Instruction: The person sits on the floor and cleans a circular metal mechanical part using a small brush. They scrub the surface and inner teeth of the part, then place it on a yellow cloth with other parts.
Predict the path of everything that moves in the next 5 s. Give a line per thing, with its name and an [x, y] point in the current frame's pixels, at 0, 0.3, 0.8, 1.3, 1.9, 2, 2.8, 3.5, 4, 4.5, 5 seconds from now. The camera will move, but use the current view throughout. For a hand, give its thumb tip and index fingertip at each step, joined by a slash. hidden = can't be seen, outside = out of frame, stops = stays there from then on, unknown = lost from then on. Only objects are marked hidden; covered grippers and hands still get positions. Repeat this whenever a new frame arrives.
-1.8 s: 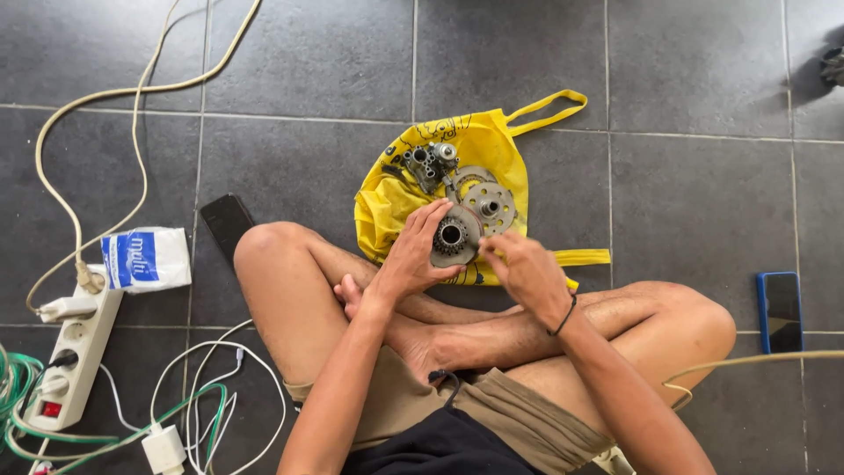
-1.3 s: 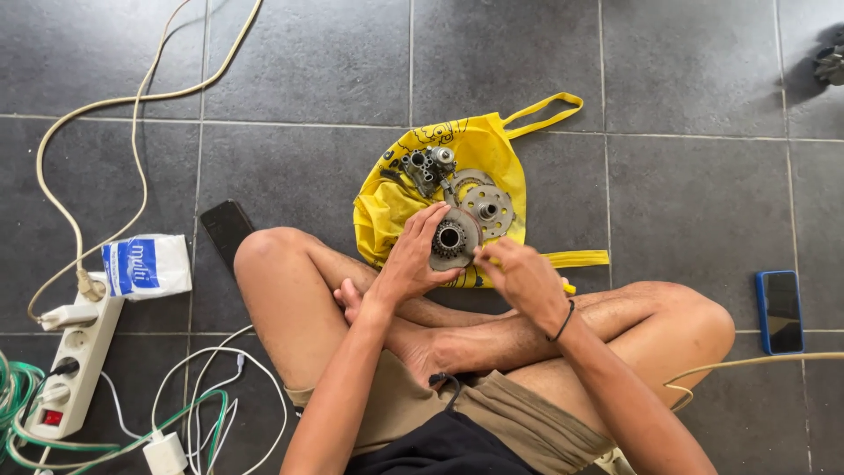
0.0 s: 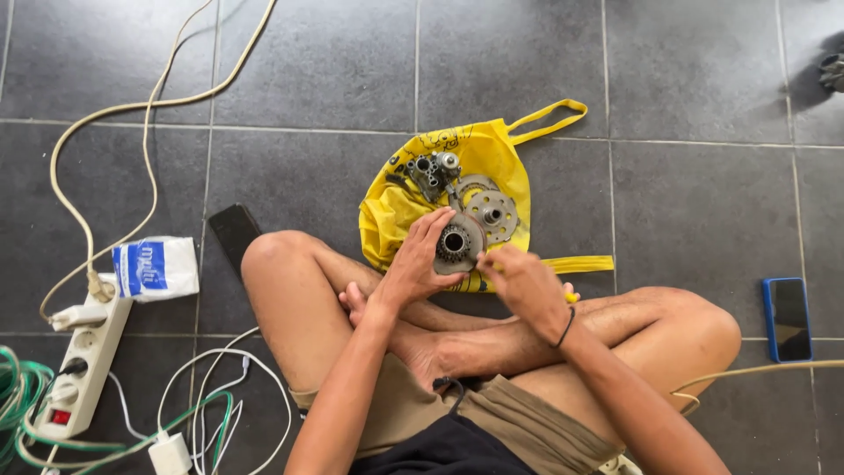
small yellow-handled brush: [525, 278] [527, 273] [525, 280] [520, 283] [519, 282] [521, 277] [522, 272] [508, 282] [515, 273] [510, 275] [511, 279]

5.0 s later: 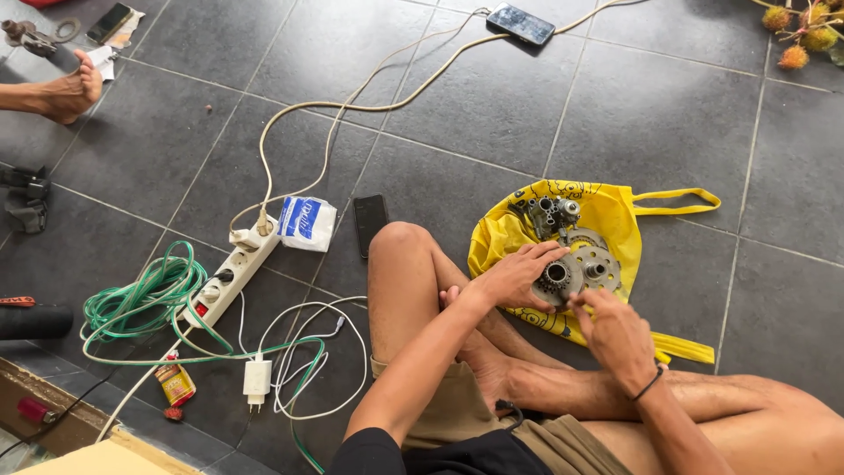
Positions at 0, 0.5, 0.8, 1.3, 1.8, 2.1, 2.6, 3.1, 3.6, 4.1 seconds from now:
small yellow-handled brush: [607, 327] [610, 320] [611, 323] [615, 321] [619, 327] [610, 334] [607, 333] [612, 331] [635, 312] [624, 312]
left hand: [555, 315]/[570, 249] [554, 316]/[569, 249] [554, 316]/[572, 249] [556, 316]/[570, 247] [554, 314]/[572, 249] [553, 312]/[573, 249] [554, 313]/[572, 250] [550, 312]/[573, 252] [578, 301]/[557, 235] [569, 297]/[571, 261]
right hand: [567, 305]/[572, 311] [571, 304]/[574, 307] [575, 302]/[577, 304] [576, 298]/[579, 301] [575, 298]/[579, 304] [571, 303]/[572, 308] [567, 305]/[570, 310] [570, 304]/[573, 310] [616, 293]/[619, 290] [608, 293]/[618, 279]

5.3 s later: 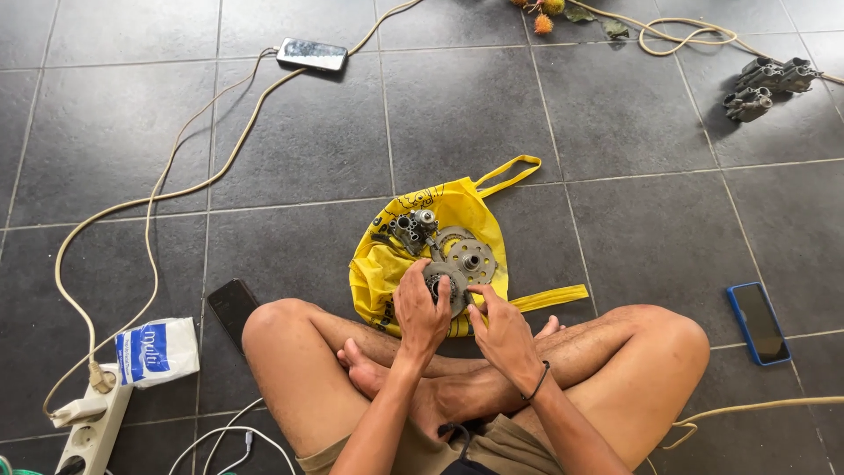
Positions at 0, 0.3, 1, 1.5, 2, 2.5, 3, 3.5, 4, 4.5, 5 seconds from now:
small yellow-handled brush: [485, 321] [475, 311] [471, 280] [468, 276] [468, 273] [467, 270] [463, 266] [469, 277] [473, 277] [479, 287] [482, 297]
right hand: [474, 305]/[468, 289] [462, 296]/[459, 289] [457, 272]/[450, 271] [454, 271]/[448, 269] [453, 268]/[447, 266] [452, 264]/[445, 263] [449, 260]/[442, 258] [455, 268]/[448, 269] [458, 273]/[450, 274] [459, 280]/[456, 276] [462, 285]/[459, 281]

